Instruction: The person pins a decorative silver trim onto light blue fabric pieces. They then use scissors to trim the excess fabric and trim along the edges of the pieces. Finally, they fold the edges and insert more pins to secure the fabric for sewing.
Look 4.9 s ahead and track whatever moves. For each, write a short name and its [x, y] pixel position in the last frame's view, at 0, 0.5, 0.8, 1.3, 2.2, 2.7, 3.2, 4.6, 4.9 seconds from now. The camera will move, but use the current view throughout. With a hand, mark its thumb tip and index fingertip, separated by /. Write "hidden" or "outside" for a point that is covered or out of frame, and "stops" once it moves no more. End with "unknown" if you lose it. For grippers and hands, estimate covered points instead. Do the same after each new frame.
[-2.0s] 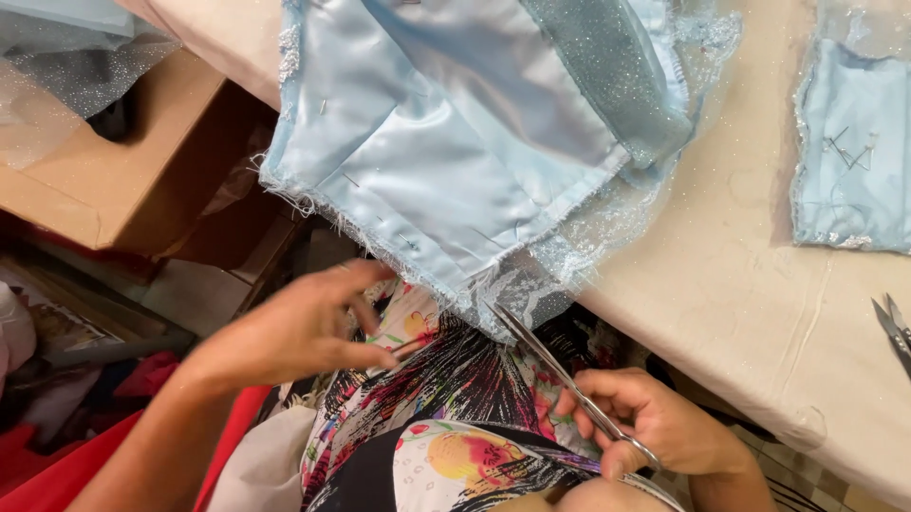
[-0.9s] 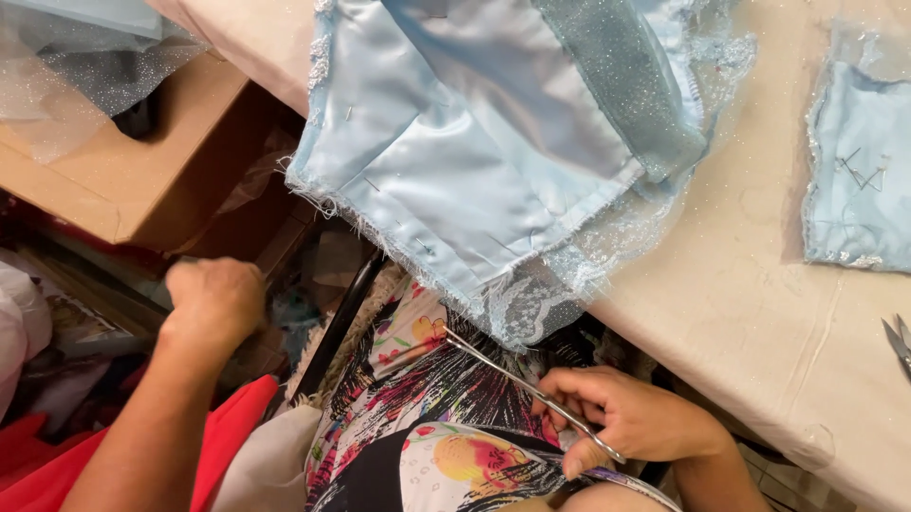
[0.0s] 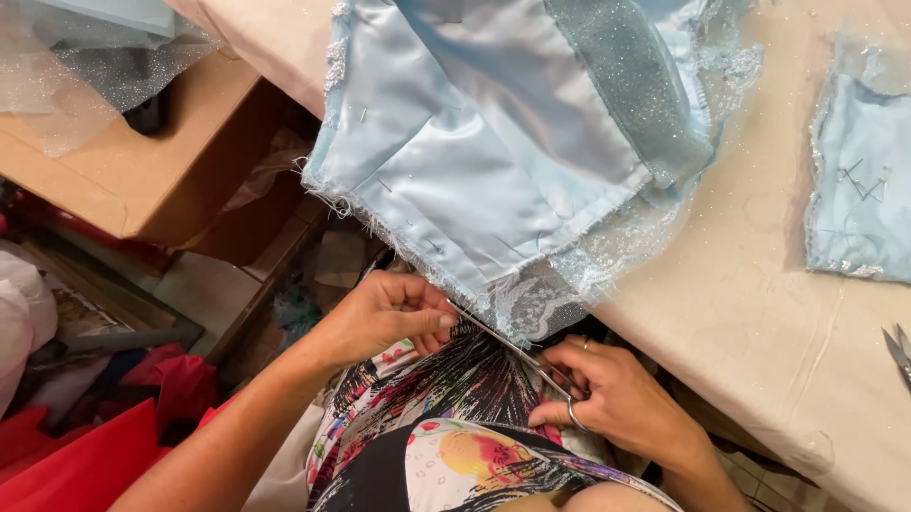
large metal scissors: [530, 364] [579, 404] [567, 408] [530, 380] [515, 361] [508, 348] [492, 329] [467, 304] [458, 298]
large light blue satin bodice piece: [527, 142] [527, 142] [527, 142] [531, 138] [531, 136] [531, 125] [523, 107] [509, 93] [504, 92]
left hand: [451, 322]/[452, 323] [287, 277]/[266, 257] [398, 334]/[401, 301] [457, 299]/[441, 311] [452, 299]/[439, 310] [450, 298]/[440, 306] [444, 291]/[431, 304] [392, 242]/[388, 254] [388, 241]/[386, 254]
right hand: [533, 426]/[542, 370] [597, 473]/[595, 432] [595, 485]/[568, 441] [540, 449]/[519, 406] [513, 429]/[529, 400] [510, 422]/[516, 385] [484, 389]/[489, 355] [465, 363]/[451, 311] [461, 358]/[442, 302]

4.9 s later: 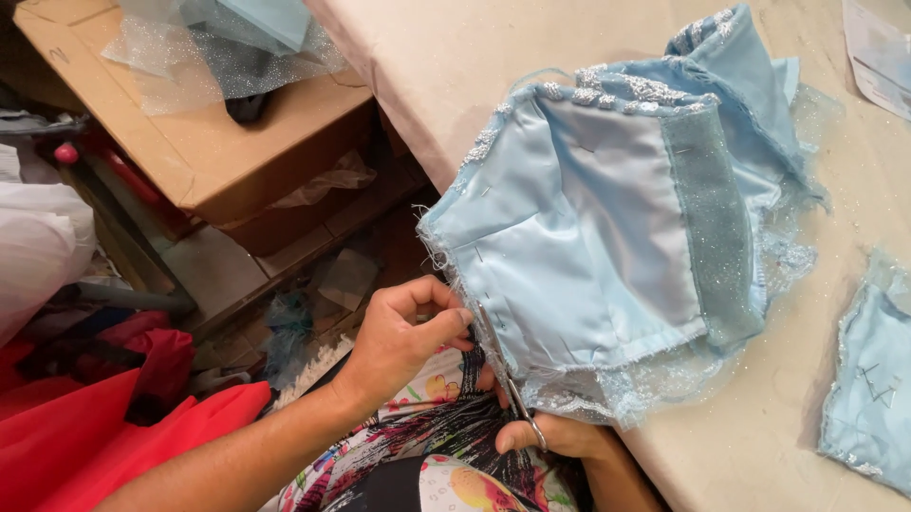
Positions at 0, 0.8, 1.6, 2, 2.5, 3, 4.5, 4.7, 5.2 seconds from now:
large metal scissors: [507, 378] [493, 360] [488, 353] [482, 348] [481, 345] [476, 333] [447, 275] stops
left hand: [470, 312]/[464, 322] [469, 311]/[463, 321] [463, 318]/[462, 315] [462, 315]/[461, 312] [460, 317]/[461, 312] [430, 243]/[431, 251] [423, 236]/[429, 239] stops
right hand: [501, 440]/[485, 374] [480, 418]/[475, 371] [478, 397]/[478, 365] [492, 376]/[490, 354] [492, 389]/[490, 366] [489, 392]/[486, 367] [480, 376]/[477, 351] stops

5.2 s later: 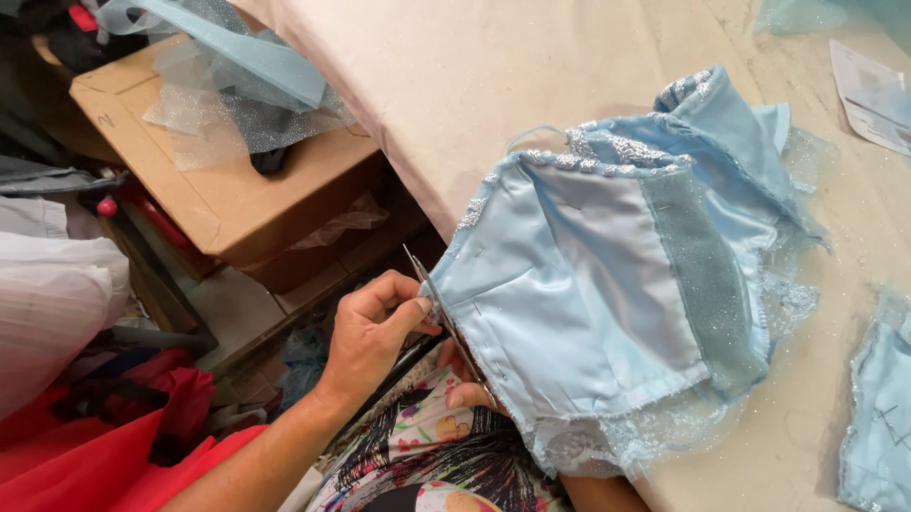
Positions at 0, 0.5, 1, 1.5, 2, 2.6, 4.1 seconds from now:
large metal scissors: [447, 321] [445, 321] [441, 315] [442, 318] [440, 315] [438, 360] [535, 484]
left hand: [425, 299]/[429, 304] [423, 301]/[427, 306] [426, 303]/[429, 309] [425, 304]/[428, 310] [425, 307]/[428, 313] [352, 275]/[359, 284] [453, 321]/[459, 325]
right hand: [486, 419]/[483, 390] [484, 419]/[481, 391] [483, 416]/[481, 387] [484, 417]/[482, 387] [468, 416]/[468, 380] [450, 443]/[452, 395] outside/[528, 502]

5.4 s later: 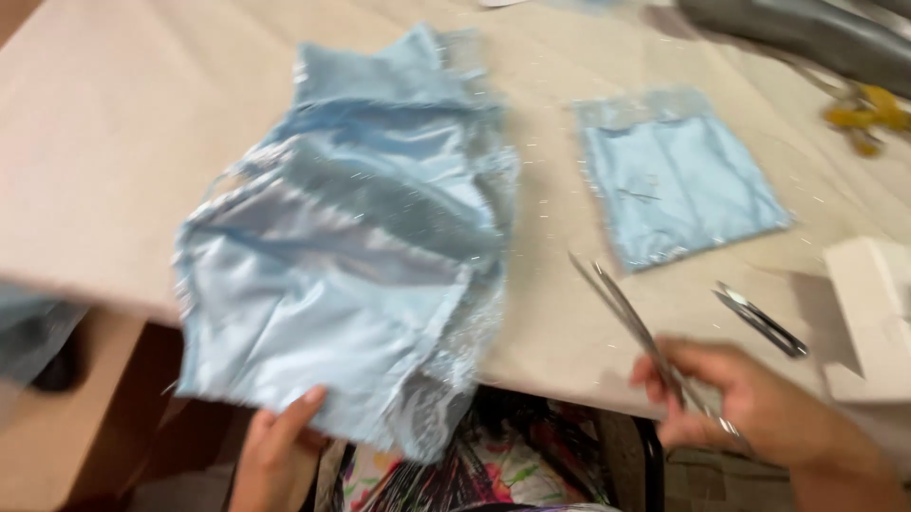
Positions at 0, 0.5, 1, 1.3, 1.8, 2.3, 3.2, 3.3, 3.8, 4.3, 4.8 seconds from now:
large metal scissors: [655, 356] [700, 143] [769, 113] [770, 108] [782, 82] [666, 85] [611, 100] [613, 103] [642, 120] [574, 211] [579, 206]
large light blue satin bodice piece: [356, 242] [372, 156] [333, 49] [320, 103] stops
small light blue satin panel with lace: [676, 182] [676, 182] [676, 182] [676, 182] [658, 185] [607, 224] [581, 243] [584, 242] [610, 225] [647, 216] [647, 216]
left hand: [319, 390]/[316, 394] [406, 198]/[398, 206] [344, 57]/[337, 54] [426, 200]/[418, 243] [602, 143]/[578, 132] [543, 218]/[537, 203] [567, 396]/[560, 295] [564, 399]/[560, 293] [550, 367]/[556, 295] [568, 281]/[566, 278] [579, 263]/[582, 260]
right hand: [662, 433]/[637, 386] [702, 210]/[722, 189] [738, 168]/[794, 144] [733, 160]/[764, 145] [741, 134]/[768, 126] [658, 137]/[673, 127] [598, 142]/[627, 137] [598, 141]/[628, 136] [630, 191]/[649, 177] [587, 282]/[608, 261] [592, 280]/[604, 260]

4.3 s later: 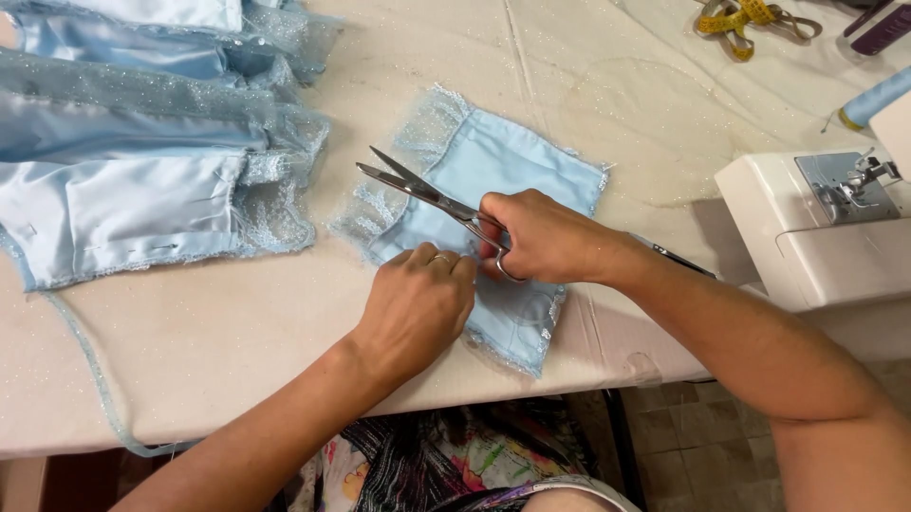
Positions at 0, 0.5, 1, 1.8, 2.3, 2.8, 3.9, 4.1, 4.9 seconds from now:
large metal scissors: [448, 206] [453, 199] [486, 184] [617, 225] [701, 290] [749, 309] [774, 309] [774, 314] [700, 292]
left hand: [462, 281]/[461, 277] [468, 260]/[472, 255] [460, 255]/[464, 259] [414, 232]/[429, 237] [429, 231]/[426, 231] [602, 252]/[623, 253] [565, 247]/[588, 257] [558, 292]/[565, 280] [480, 389]/[485, 396]
right hand: [480, 279]/[497, 250] [485, 274]/[493, 249] [507, 260]/[521, 241] [592, 298]/[627, 274] [657, 363]/[691, 345] [677, 373]/[708, 358] [688, 371]/[715, 359] [691, 371]/[715, 359] [642, 330]/[658, 312]

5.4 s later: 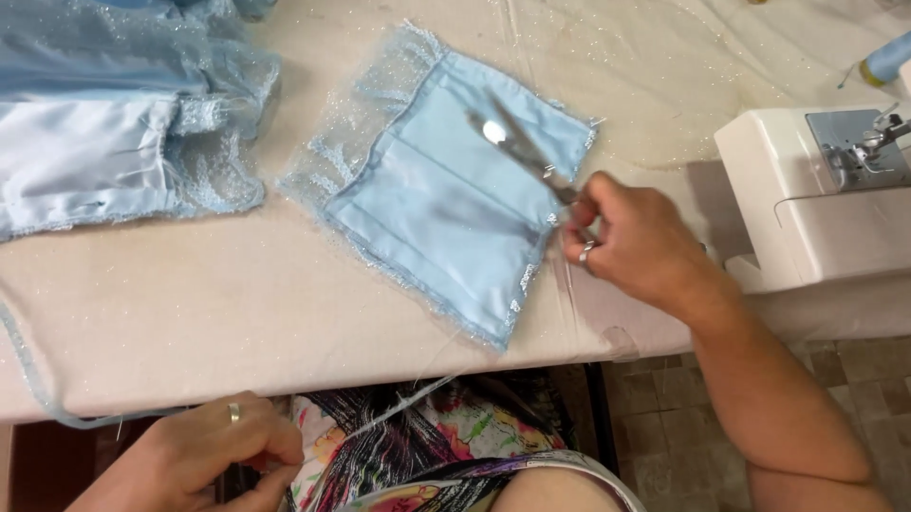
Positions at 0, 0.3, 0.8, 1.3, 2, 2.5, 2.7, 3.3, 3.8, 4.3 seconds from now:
large metal scissors: [548, 178] [614, 171] [503, 303] [442, 400] [571, 462] [528, 447] [532, 450] [526, 452] stops
small light blue satin panel with lace: [444, 185] [444, 185] [444, 185] [444, 185] [448, 271] [447, 269] [445, 275] [448, 279] stops
left hand: [290, 472]/[275, 484] outside [244, 489]/[233, 479] [415, 403]/[448, 424] [492, 410]/[496, 425] [477, 415]/[484, 425] [484, 424]/[487, 432] [489, 432]/[488, 445] [489, 434]/[491, 450] [487, 438]/[484, 454]
right hand: [568, 244]/[585, 229] [607, 250]/[641, 232] [507, 375]/[523, 342] [473, 467]/[479, 424] outside/[555, 481] outside/[518, 466] outside/[521, 473] outside/[517, 470] outside/[528, 480] outside/[524, 491]

